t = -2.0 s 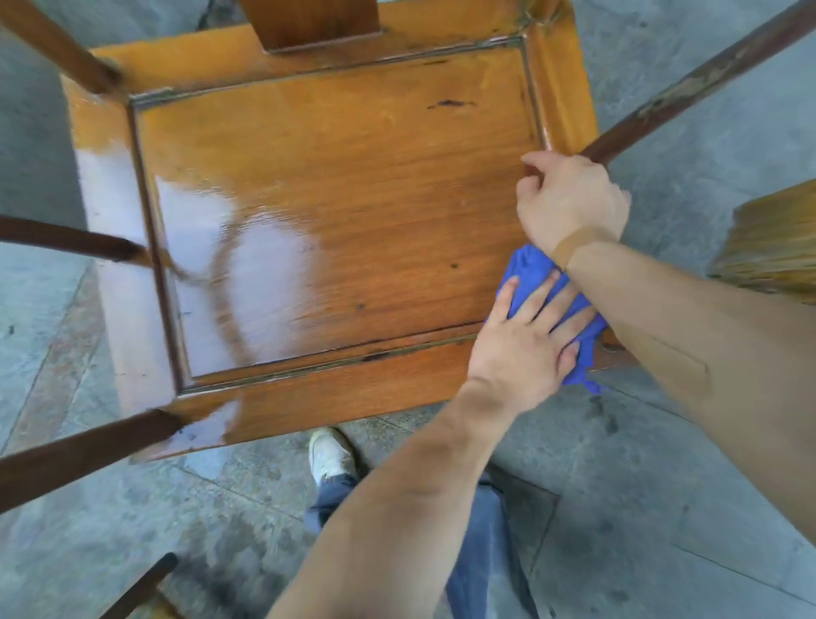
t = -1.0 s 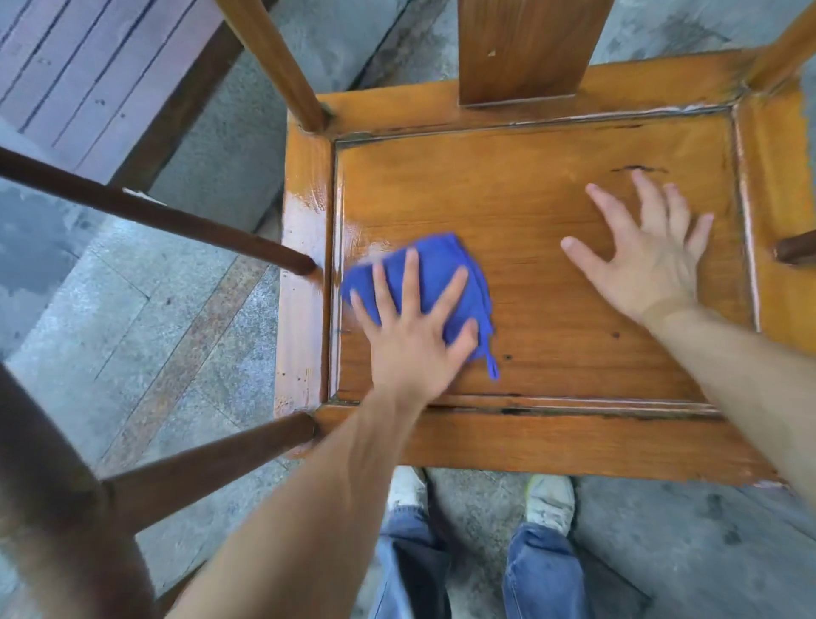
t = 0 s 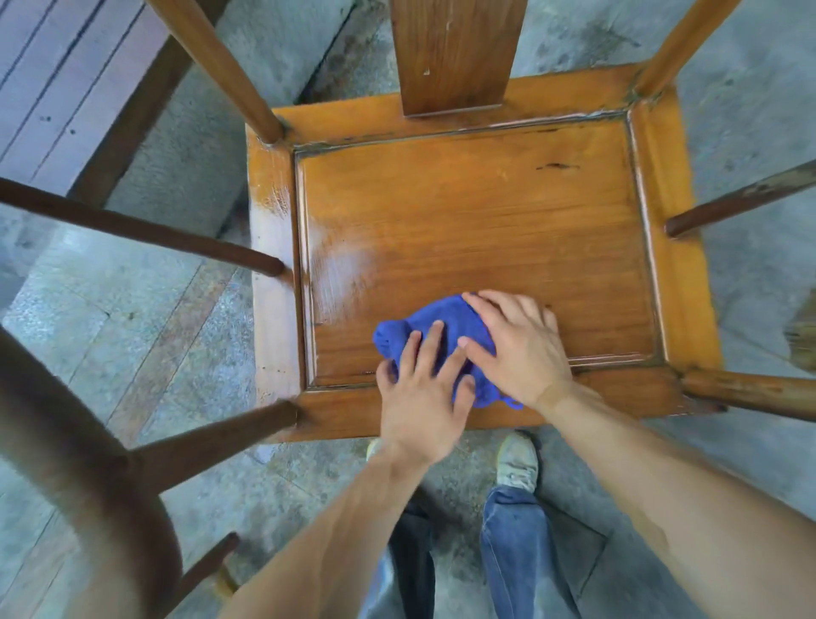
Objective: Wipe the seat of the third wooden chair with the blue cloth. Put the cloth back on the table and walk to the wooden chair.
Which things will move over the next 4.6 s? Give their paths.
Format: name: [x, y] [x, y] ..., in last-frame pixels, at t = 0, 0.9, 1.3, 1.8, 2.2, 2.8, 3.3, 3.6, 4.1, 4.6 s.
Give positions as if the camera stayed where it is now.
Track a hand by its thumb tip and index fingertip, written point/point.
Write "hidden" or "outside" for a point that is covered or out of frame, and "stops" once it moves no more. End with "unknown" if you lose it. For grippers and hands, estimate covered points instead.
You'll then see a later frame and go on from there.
blue cloth: [446, 342] [486, 280] hidden hidden hidden hidden hidden hidden hidden hidden
left hand: [466, 385]/[462, 348] [393, 301]/[404, 247] unknown
right hand: [462, 339]/[468, 295] [605, 234]/[615, 183] unknown

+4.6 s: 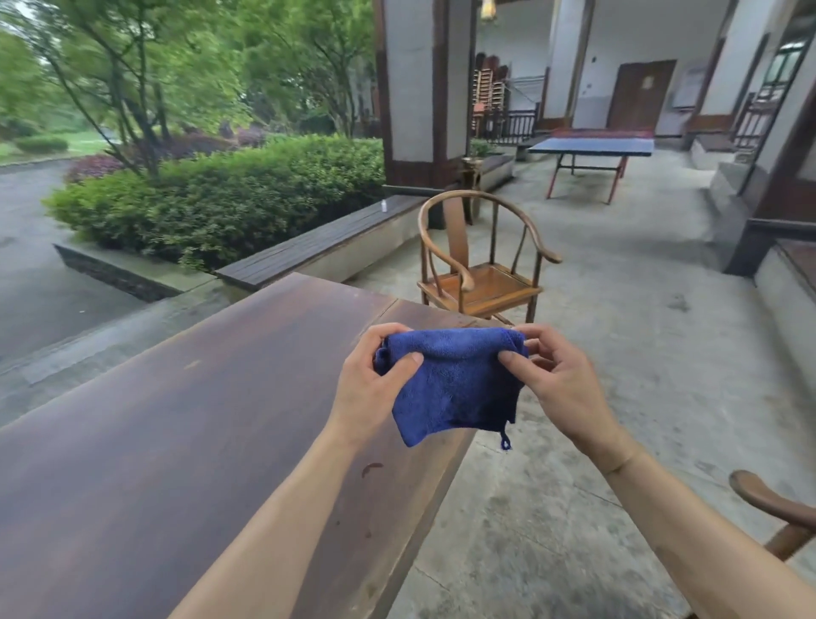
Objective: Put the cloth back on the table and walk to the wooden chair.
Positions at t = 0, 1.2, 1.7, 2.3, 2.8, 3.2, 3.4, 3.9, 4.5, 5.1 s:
blue cloth: [453, 380] [518, 253] [474, 270] [455, 350] [452, 356] stops
left hand: [416, 358]/[414, 337] [497, 244]/[496, 233] [454, 269]/[451, 264] [438, 351]/[434, 348] [425, 339]/[414, 339] [467, 248]/[460, 243] [508, 230]/[500, 224] [604, 223]/[596, 219] [638, 211]/[629, 209] [635, 197]/[628, 192]
right hand: [502, 357]/[504, 340] [538, 239]/[540, 228] [481, 254]/[480, 249] [451, 332]/[448, 330] [447, 320]/[442, 314] [490, 244]/[488, 243] [538, 227]/[539, 226] [643, 220]/[647, 218] [669, 214]/[672, 213] [660, 197]/[665, 196]

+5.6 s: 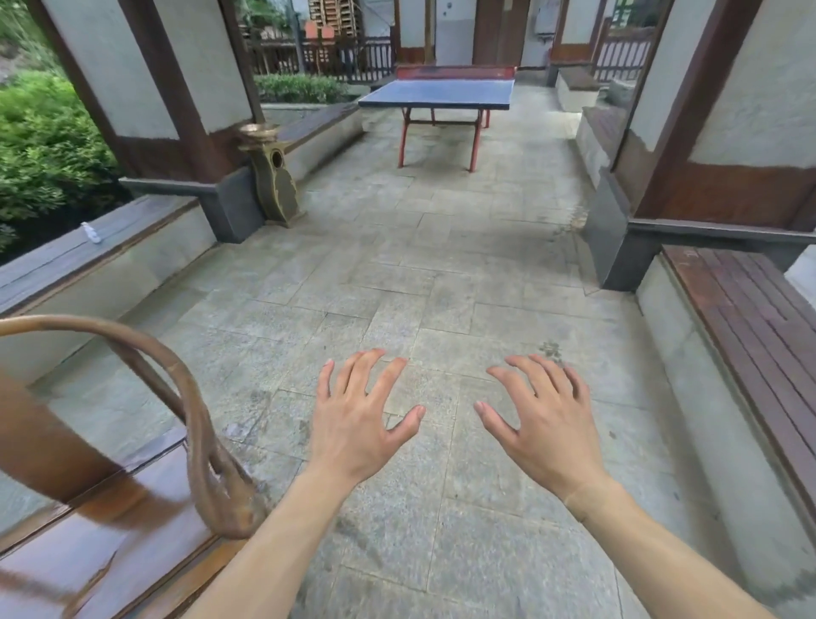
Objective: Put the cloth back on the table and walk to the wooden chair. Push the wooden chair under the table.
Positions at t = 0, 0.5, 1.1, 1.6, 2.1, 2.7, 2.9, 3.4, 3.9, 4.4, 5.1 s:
left hand: [415, 406]/[396, 365] [379, 301]/[361, 279] [339, 231]/[324, 220] [303, 198]/[284, 194] [202, 210]/[176, 210] [87, 237]/[56, 241] [65, 238]/[36, 243] [52, 253]/[36, 267] [72, 278]/[69, 291] [80, 333]/[82, 342] [147, 448]/[155, 458]
right hand: [485, 401]/[498, 377] [419, 282]/[425, 271] [363, 211]/[366, 207] [317, 176]/[314, 174] [209, 187]/[202, 186] [75, 210]/[58, 213] [45, 213]/[25, 219] [8, 236]/outside outside outside [51, 497]/[40, 512]

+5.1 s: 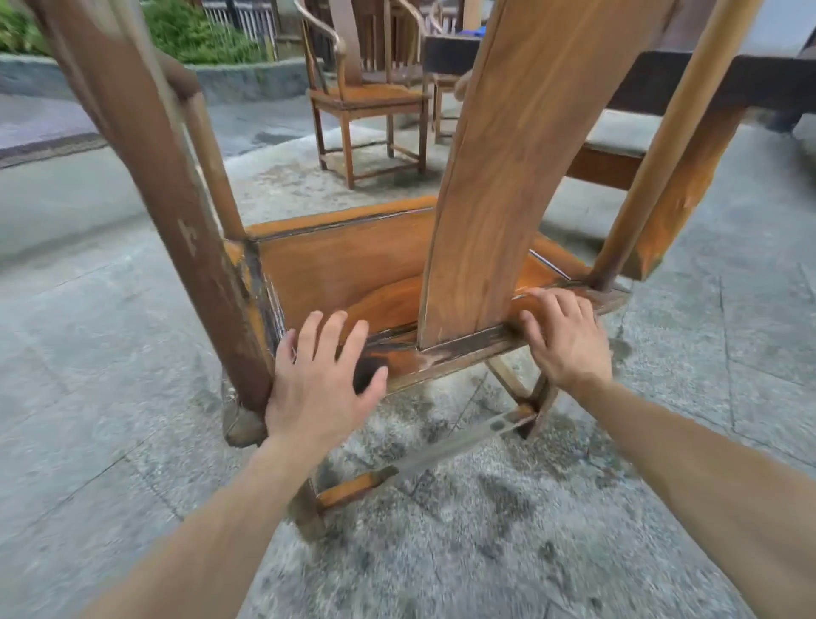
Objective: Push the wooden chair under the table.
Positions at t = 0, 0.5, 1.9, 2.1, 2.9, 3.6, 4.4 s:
wooden armchair with curved back: [408, 274] [407, 272] [419, 267] [430, 259] [475, 219] [511, 218] [497, 228]
left hand: [371, 369]/[348, 336] [366, 368]/[335, 345] [338, 323]/[321, 308] [338, 302]/[325, 289] [367, 212]/[371, 206] [393, 195]/[396, 193] [354, 109]/[360, 115]
right hand: [523, 315]/[525, 300] [515, 303]/[511, 299] [498, 288]/[500, 284] [495, 282]/[498, 278] [476, 236]/[487, 237] [494, 222]/[501, 221] [444, 116]/[462, 132]

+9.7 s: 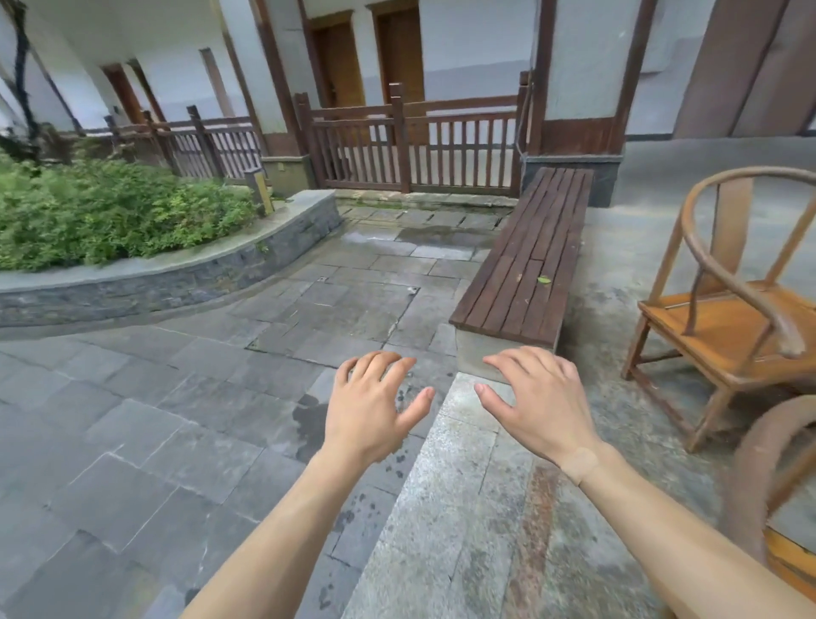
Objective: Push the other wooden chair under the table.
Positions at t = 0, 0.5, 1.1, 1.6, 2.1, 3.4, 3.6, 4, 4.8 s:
wooden armchair with curved back: [784, 542] [784, 542] [784, 542] [784, 542] [784, 542] [784, 542] outside outside outside
left hand: [425, 388]/[408, 364] [498, 276]/[494, 267] [635, 235]/[644, 229] [749, 263]/[774, 263] [724, 313]/[759, 326] [706, 559]/[741, 569] [712, 581]/[752, 595] [723, 587]/[753, 592] [709, 590]/[752, 586]
right hand: [480, 386]/[487, 365] [537, 283]/[549, 279] [677, 247]/[699, 251] [772, 283]/[804, 300] [691, 341]/[712, 376] outside outside outside outside

